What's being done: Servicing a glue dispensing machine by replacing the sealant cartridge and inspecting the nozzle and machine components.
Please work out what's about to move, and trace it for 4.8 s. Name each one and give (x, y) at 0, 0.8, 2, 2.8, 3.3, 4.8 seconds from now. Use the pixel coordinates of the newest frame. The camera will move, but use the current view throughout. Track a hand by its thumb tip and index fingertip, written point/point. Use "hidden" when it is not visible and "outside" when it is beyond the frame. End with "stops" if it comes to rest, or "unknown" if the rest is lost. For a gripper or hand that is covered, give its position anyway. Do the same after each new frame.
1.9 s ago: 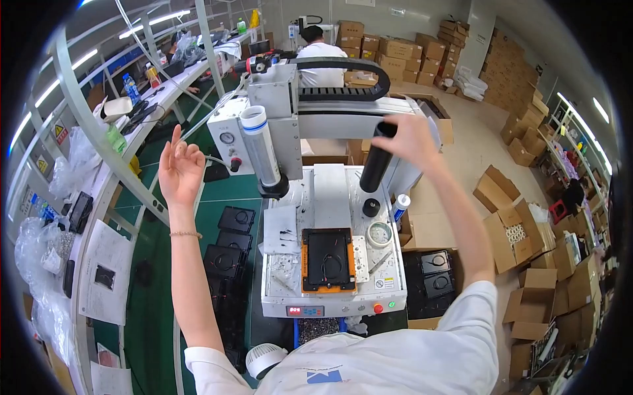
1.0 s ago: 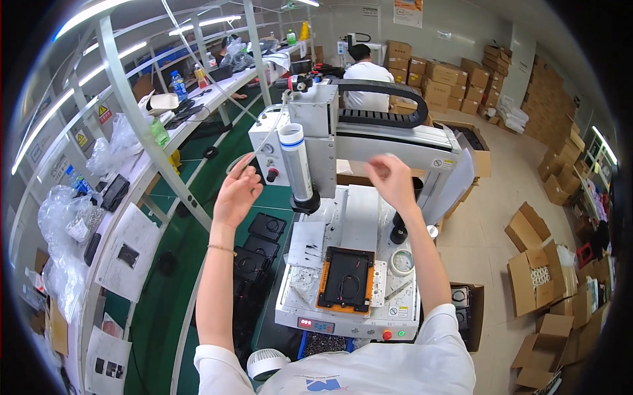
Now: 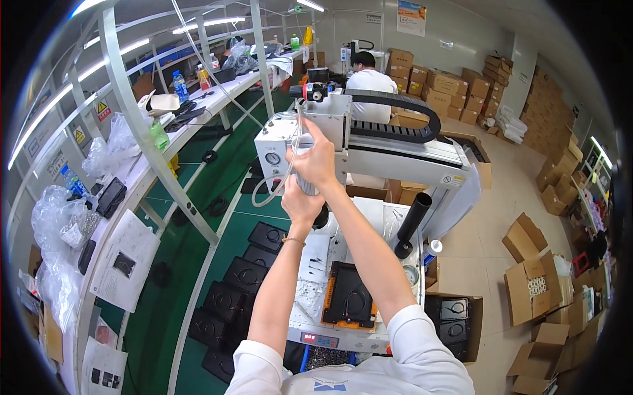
translucent air hose: (265, 193) (265, 193) (265, 193) (222, 163) (208, 165) (224, 170)
left hand: (327, 185)/(304, 175) (323, 176)/(301, 182) (327, 196)/(299, 186) (190, 161)/(242, 133) (181, 166)/(227, 130) (198, 174)/(239, 142)
right hand: (285, 151)/(297, 122) (287, 156)/(280, 138) (287, 148)/(321, 144) (297, 153)/(311, 139) (297, 156)/(319, 139) (302, 164)/(291, 146)

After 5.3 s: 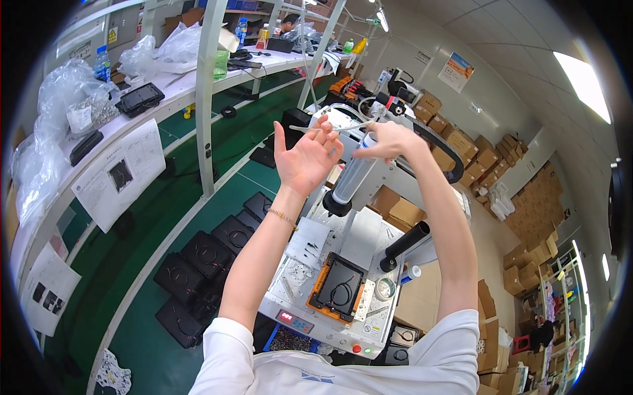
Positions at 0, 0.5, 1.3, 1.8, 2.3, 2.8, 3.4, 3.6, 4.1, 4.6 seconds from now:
white and blue sealant cartridge: (355, 172) (362, 173) (382, 170) (372, 219) (346, 242) (401, 305) (451, 382) (431, 377) (390, 375) (374, 374)
translucent air hose: (307, 129) (312, 132) (315, 145) (326, 166) (326, 166) (326, 166) hidden hidden hidden hidden
left hand: (274, 120)/(324, 115) (280, 125)/(326, 122) (285, 134)/(327, 133) (291, 198)/(313, 197) (359, 261)/(353, 242) (371, 320)/(377, 284) (359, 341)/(367, 327) (358, 350)/(363, 343) (332, 377)/(333, 376) (322, 381)/(323, 381)
right hand: (363, 151)/(363, 134) (376, 171)/(367, 148) (415, 172)/(406, 157) (384, 253)/(395, 239) (362, 278)/(354, 269) (405, 306)/(417, 288) (472, 366)/(467, 363) (464, 372)/(457, 363) (385, 366)/(395, 367) (368, 369)/(377, 369)

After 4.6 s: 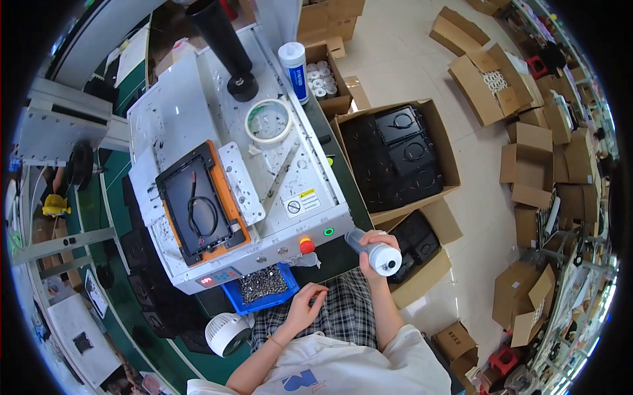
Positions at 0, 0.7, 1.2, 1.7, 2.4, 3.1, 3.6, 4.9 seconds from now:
white and blue sealant cartridge: (373, 252) (403, 247) (427, 247) (346, 214) hidden hidden hidden hidden
white and blue sealant cartridge: (295, 72) (295, 72) (295, 72) (295, 72) (295, 72) (367, 113) (366, 246) (342, 262)
green-handled knife: (329, 161) (329, 161) (329, 161) (329, 161) (329, 161) (329, 161) (329, 161) (368, 185)
left hand: (324, 293)/(326, 289) (332, 279)/(331, 269) (331, 290)/(330, 283) (327, 291)/(322, 287) (342, 279)/(338, 274) (353, 263)/(349, 252) (368, 274)/(351, 233) (341, 281)/(331, 254)
right hand: (357, 251)/(373, 239) (434, 249)/(428, 236) (445, 236)/(427, 229) (339, 206)/(339, 196) (360, 190)/(358, 189) (359, 116)/(380, 95) (391, 221)/(386, 208) (387, 194)/(387, 188)

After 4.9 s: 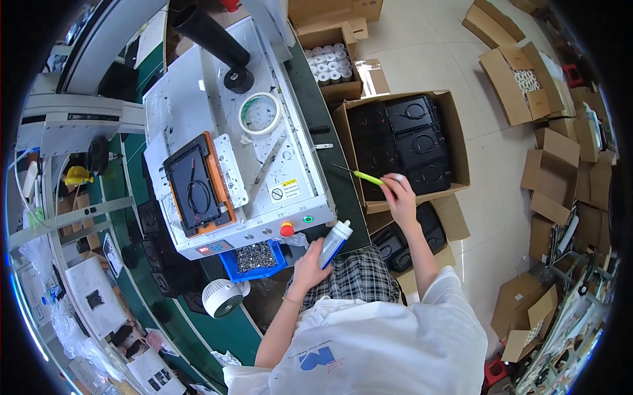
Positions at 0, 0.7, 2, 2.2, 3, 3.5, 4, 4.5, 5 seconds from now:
white and blue sealant cartridge: (332, 246) (323, 250) stops
green-handled knife: (362, 176) (372, 255) (382, 255) (370, 248) (367, 244) (367, 242) (366, 242) (365, 241) (363, 236)
left hand: (329, 264)/(322, 237) (342, 250)/(335, 225) (353, 249)/(350, 231) (360, 247)/(348, 232) (358, 247)/(349, 231) (356, 248)/(349, 231) (355, 248)/(350, 231) stops
right hand: (381, 186)/(383, 180) (366, 269)/(368, 256) (384, 258)/(373, 266) (373, 246)/(370, 261) (366, 248)/(368, 255) stops

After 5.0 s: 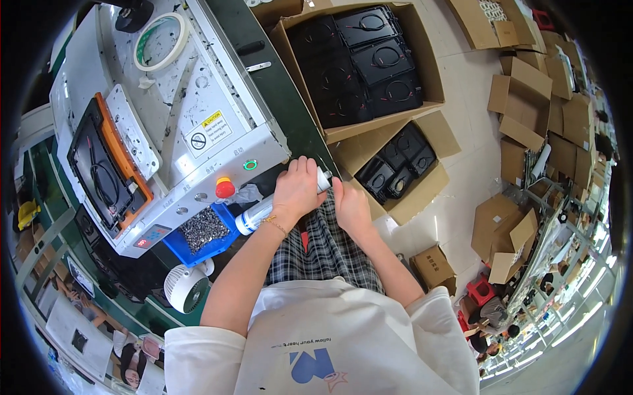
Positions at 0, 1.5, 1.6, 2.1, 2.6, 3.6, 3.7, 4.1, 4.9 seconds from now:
green-handled knife: (331, 174) (337, 181) (345, 191) (344, 185) (338, 174) (334, 170) (334, 170) (335, 168) (332, 165)
right hand: (336, 186)/(342, 198) (340, 189)/(343, 202) (346, 194)/(347, 207) (344, 191)/(346, 206) (342, 180)/(344, 197) (336, 178)/(339, 191) (336, 176)/(339, 189) (337, 174)/(340, 189) (334, 171)/(339, 187)

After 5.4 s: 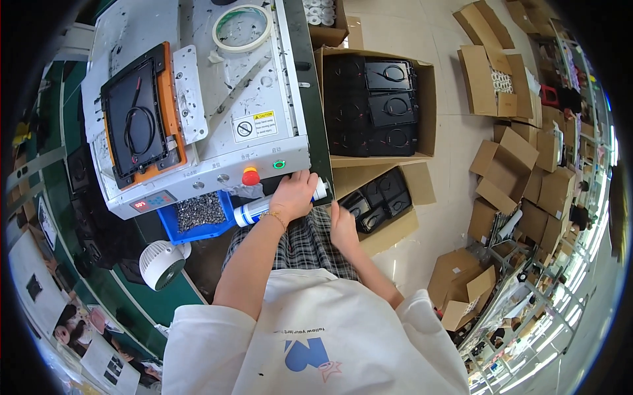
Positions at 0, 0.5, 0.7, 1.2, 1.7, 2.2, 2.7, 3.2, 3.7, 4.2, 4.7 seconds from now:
green-handled knife: (333, 197) (334, 199) (330, 186) (329, 180) (328, 185) (334, 205) (327, 185) (331, 193) (331, 198) stops
right hand: (332, 203)/(331, 213) (334, 203)/(333, 216) (332, 194)/(332, 210) (331, 191)/(331, 201) (329, 191)/(331, 208) (331, 206)/(333, 222) (330, 188)/(328, 206) (332, 196)/(331, 215) (340, 195)/(329, 212) (332, 199)/(327, 220) (338, 197)/(332, 221)

